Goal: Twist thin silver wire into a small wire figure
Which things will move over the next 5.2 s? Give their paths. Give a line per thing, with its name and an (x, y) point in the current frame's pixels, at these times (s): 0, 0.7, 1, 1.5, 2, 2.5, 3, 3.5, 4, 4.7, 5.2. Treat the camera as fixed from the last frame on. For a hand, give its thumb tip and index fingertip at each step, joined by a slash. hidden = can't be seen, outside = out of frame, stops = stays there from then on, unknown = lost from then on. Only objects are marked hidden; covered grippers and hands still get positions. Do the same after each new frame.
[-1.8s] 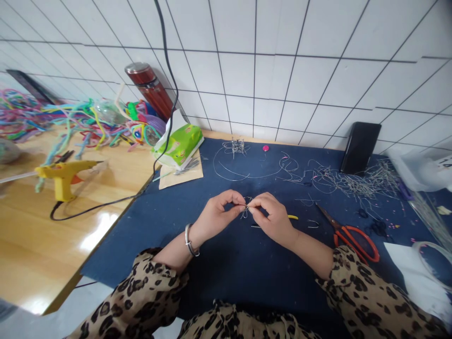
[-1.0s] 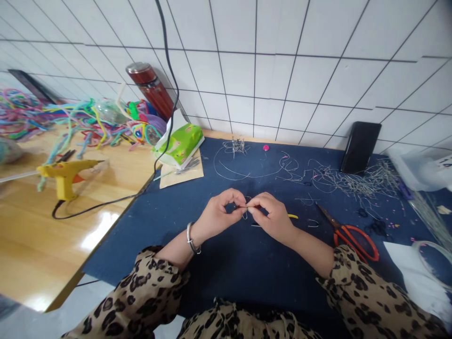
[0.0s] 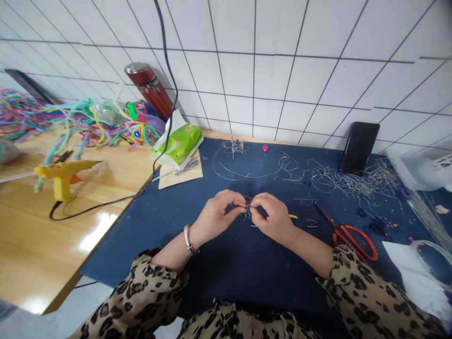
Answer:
small silver wire figure: (247, 209) (246, 209) (245, 212) (243, 217) (244, 214) (246, 219) (248, 208) (248, 221) (249, 236) (241, 232) (243, 230)
left hand: (243, 208)/(246, 205) (240, 206)/(242, 209) (240, 207)/(240, 212) (236, 209)/(235, 216) (234, 196)/(235, 204) (242, 211)/(247, 216) (244, 221)/(251, 223) (242, 228)/(247, 231) (245, 231)/(247, 233) (244, 213)/(241, 218) (246, 215)/(244, 219)
right hand: (256, 208)/(253, 210) (257, 207)/(254, 209) (257, 209)/(254, 212) (262, 208)/(259, 209) (265, 209)/(263, 210) (256, 219)/(254, 222) (255, 227)/(253, 229) (256, 225)/(251, 226) (255, 224)/(248, 222) (250, 222)/(250, 219) (251, 220)/(249, 219)

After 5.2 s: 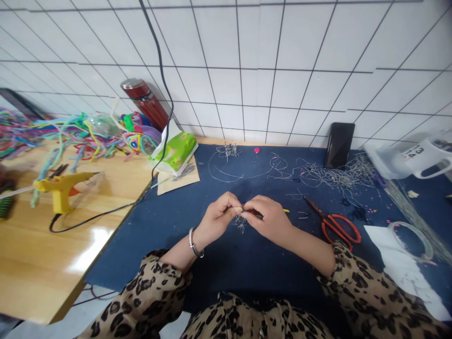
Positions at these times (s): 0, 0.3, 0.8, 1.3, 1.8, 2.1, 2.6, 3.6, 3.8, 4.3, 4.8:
small silver wire figure: (239, 222) (240, 226) (246, 226) (247, 231) (243, 231) (244, 228) stops
left hand: (241, 209)/(240, 213) (242, 208)/(238, 212) (239, 203)/(236, 207) (244, 209)/(242, 214) (249, 209)/(246, 214) (247, 206)/(248, 211) (241, 206)/(246, 204) (240, 210)/(235, 220) (242, 205)/(243, 214) (241, 198)/(244, 210) (244, 202)/(243, 208)
right hand: (245, 213)/(244, 213) (241, 218)/(242, 208) (248, 214)/(245, 211) (247, 212)/(249, 218) (252, 213)/(254, 219) (253, 210)/(253, 215) stops

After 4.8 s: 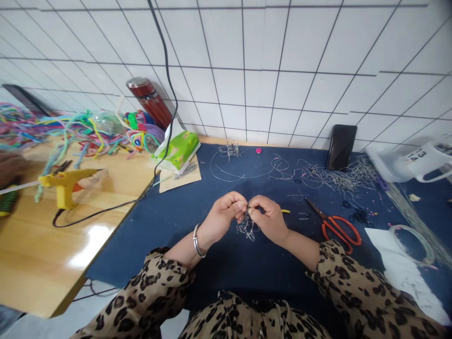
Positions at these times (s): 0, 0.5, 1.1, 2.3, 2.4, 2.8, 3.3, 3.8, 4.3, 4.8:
left hand: (245, 201)/(244, 208) (246, 206)/(247, 207) (246, 208)/(248, 209) (244, 215)/(243, 219) (244, 215)/(243, 219) (242, 209)/(241, 213) (244, 208)/(243, 212) (244, 208)/(246, 212) (247, 207)/(248, 212) (245, 206)/(245, 199)

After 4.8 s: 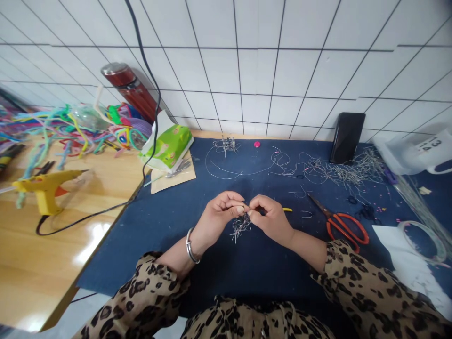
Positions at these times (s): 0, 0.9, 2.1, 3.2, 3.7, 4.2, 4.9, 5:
left hand: (244, 208)/(243, 200) (242, 210)/(248, 207) (236, 214)/(239, 217) (242, 210)/(247, 209) (240, 210)/(245, 214) (242, 209)/(243, 213) (240, 204)/(241, 209) (240, 204)/(242, 208)
right hand: (252, 211)/(254, 215) (251, 212)/(251, 217) (249, 213)/(245, 218) (254, 209)/(252, 215) (256, 212)/(252, 217) (243, 215)/(250, 216) (247, 207)/(250, 213) (250, 205)/(252, 211)

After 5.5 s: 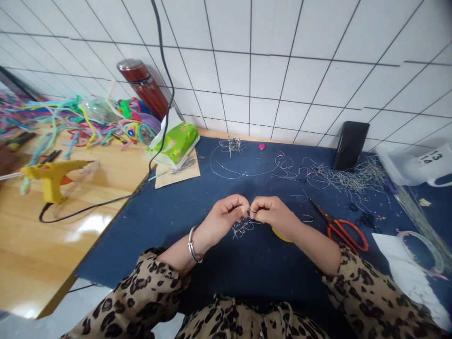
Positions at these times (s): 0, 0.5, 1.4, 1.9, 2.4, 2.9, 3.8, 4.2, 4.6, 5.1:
small silver wire figure: (243, 226) (242, 220) (249, 221) (254, 227) (245, 222) (246, 221) (247, 222) (243, 220) (243, 221) (250, 234)
left hand: (248, 206)/(248, 213) (245, 202)/(243, 198) (249, 209)/(245, 200) (251, 211)/(247, 205) (248, 207)/(243, 205) (248, 207)/(247, 201) (245, 215)/(243, 212) (243, 211)/(240, 209) (242, 210)/(249, 204) (251, 226)/(259, 226)
right hand: (259, 216)/(254, 220) (256, 205)/(253, 208) (256, 204)/(246, 201) (253, 206)/(250, 204) (248, 210)/(250, 212) (254, 212)/(254, 217) (252, 210)/(249, 213) (265, 195)/(264, 201) (271, 192)/(270, 199) (262, 221)/(261, 226)

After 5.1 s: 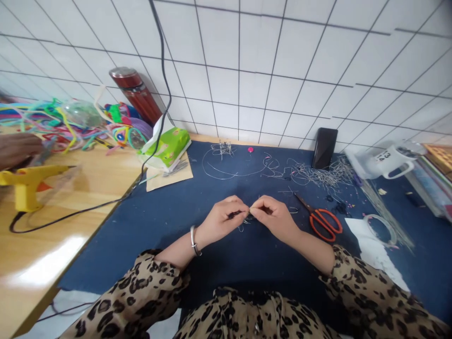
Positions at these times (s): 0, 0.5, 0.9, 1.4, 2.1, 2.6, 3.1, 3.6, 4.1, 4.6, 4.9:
small silver wire figure: (244, 221) (243, 214) (241, 208) (240, 202) (251, 229) (250, 226) (249, 224) (248, 221) (249, 209) (249, 205) (248, 201)
left hand: (246, 214)/(252, 214) (255, 244)/(259, 245) (245, 227)/(251, 227) (240, 213)/(245, 212) (253, 232)/(258, 225) (254, 233)/(260, 232) (253, 229)/(256, 225) (241, 233)/(252, 218) (242, 218)/(247, 207) (247, 219)/(245, 210) (245, 212)/(241, 207)
right hand: (255, 209)/(253, 214) (267, 245)/(266, 247) (274, 240)/(275, 244) (274, 235)/(280, 238) (266, 233)/(267, 237) (268, 235)/(270, 239) (267, 229)/(268, 234) (261, 211)/(260, 215) (261, 198)/(259, 202) (258, 194)/(255, 196) (255, 195)/(256, 191)

